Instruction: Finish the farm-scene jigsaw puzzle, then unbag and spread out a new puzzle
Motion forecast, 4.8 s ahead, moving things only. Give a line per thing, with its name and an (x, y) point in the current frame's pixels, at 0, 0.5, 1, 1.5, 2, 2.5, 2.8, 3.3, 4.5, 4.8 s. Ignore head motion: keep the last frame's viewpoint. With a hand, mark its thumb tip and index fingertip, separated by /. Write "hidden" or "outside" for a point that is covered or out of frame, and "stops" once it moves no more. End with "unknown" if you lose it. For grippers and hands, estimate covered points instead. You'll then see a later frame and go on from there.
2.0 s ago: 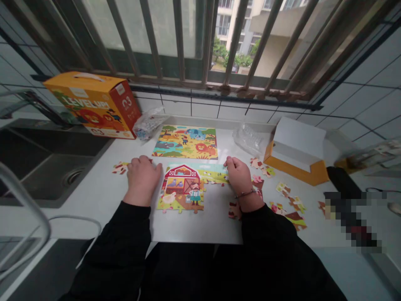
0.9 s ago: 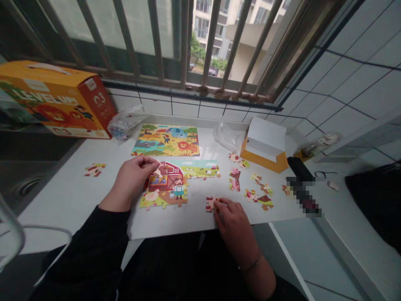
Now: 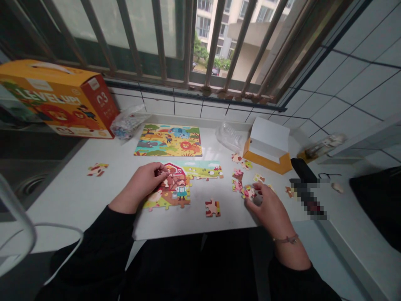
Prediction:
cream and brown cow-spot puzzle piece: (170, 177) (166, 178) (166, 177) (167, 178) (167, 179) (169, 176) (180, 179) (184, 180) (199, 181) (200, 179)
yellow-green cow-head puzzle piece: (249, 192) (195, 185) (192, 186) stops
left hand: (169, 173)/(166, 176) (168, 174)/(166, 176) (168, 174)/(166, 176) (168, 174)/(166, 176) (170, 174)/(168, 176) (175, 173)/(174, 171) (184, 183)/(184, 179) (188, 183)/(186, 176) (185, 186)/(183, 188) (184, 186)/(182, 189)
right hand: (248, 198)/(251, 187) (200, 190)/(194, 190) (195, 193)/(194, 189) (196, 192)/(191, 189) (195, 192)/(191, 186) (198, 184)/(196, 183) (194, 190)/(193, 176) (192, 191)/(193, 176) (207, 179)/(204, 177) (208, 175)/(208, 170)

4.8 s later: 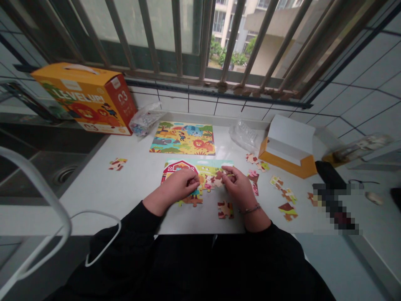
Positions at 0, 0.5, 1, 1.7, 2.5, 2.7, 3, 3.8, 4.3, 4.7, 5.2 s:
cow-spot puzzle piece with yellow-green edge: (117, 164) (117, 164) (117, 164) (117, 164) (118, 163) (130, 160) (171, 163) (233, 180) stops
left hand: (197, 184)/(195, 187) (197, 184)/(195, 187) (197, 184)/(195, 187) (197, 185)/(195, 187) (126, 163)/(115, 161) (136, 159)/(128, 154) (180, 167)/(173, 158) (210, 191)/(211, 188) (210, 191)/(211, 190) (209, 191)/(211, 190) (207, 186)/(210, 185)
right hand: (222, 175)/(222, 169) (223, 176)/(225, 179) (224, 178)/(227, 183) (222, 180)/(227, 185) (223, 179)/(228, 183) (231, 173)/(233, 178) (230, 173)/(228, 172) (236, 178)/(236, 178) (233, 179)/(235, 179) (233, 179)/(233, 178) (251, 177)/(256, 173)

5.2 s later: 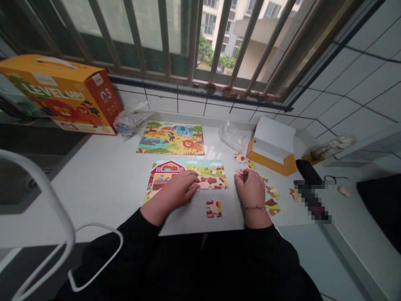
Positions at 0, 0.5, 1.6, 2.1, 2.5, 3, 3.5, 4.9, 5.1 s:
green puzzle piece with pink muzzle: (250, 165) (250, 165) (252, 165) (245, 177) (219, 190) (215, 194) (197, 192) stops
left hand: (196, 186)/(199, 185) (189, 185)/(190, 181) (191, 193)/(194, 186) (191, 193)/(194, 186) (191, 193)/(194, 186) (192, 193)/(194, 186) (188, 191)/(196, 186) (193, 197)/(191, 192) (193, 197)/(191, 193)
right hand: (238, 176)/(244, 173) (235, 176)/(238, 174) (248, 170)/(252, 164) (245, 180)/(241, 170) (223, 193)/(216, 183) (222, 196)/(217, 192) (204, 194)/(200, 192) (199, 202)/(195, 200) (200, 202)/(196, 200)

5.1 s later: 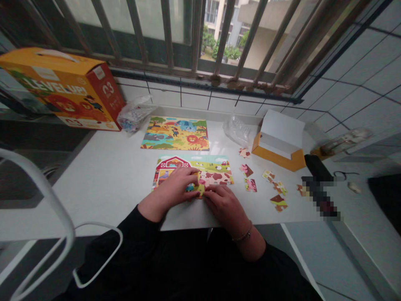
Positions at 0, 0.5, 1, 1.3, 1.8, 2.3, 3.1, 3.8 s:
pink and brown cow-body puzzle piece: (224, 207) (224, 207) (224, 207) (224, 207) (223, 206) (217, 190) stops
right hand: (205, 198)/(201, 196) (213, 201)/(208, 192) (249, 189)/(252, 182) (242, 196)/(242, 188) (225, 211)/(220, 200) (222, 196)/(214, 191) (216, 198)/(212, 192) (219, 194)/(217, 185)

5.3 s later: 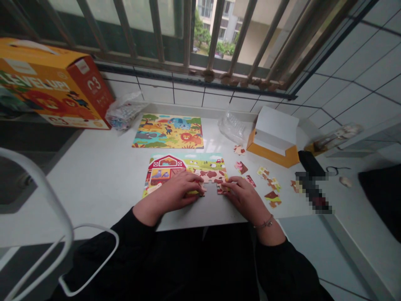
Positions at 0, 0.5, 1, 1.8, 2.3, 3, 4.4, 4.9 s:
cream puzzle piece with brown spots: (239, 150) (239, 150) (239, 150) (239, 150) (239, 150) (221, 177) (209, 188) (212, 187)
right hand: (226, 191)/(221, 185) (226, 191)/(220, 188) (246, 190)/(244, 185) (271, 186)/(276, 180) (246, 160)/(249, 155) (225, 184)/(217, 169) (215, 193)/(208, 193) unknown

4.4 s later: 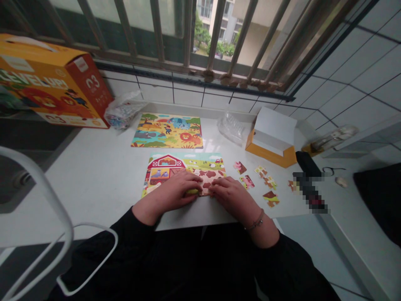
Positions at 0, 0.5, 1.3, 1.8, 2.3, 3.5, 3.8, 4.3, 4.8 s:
brown puzzle piece with green stripe: (271, 197) (271, 197) (271, 197) (263, 198) (245, 200) (238, 203) (261, 201) stops

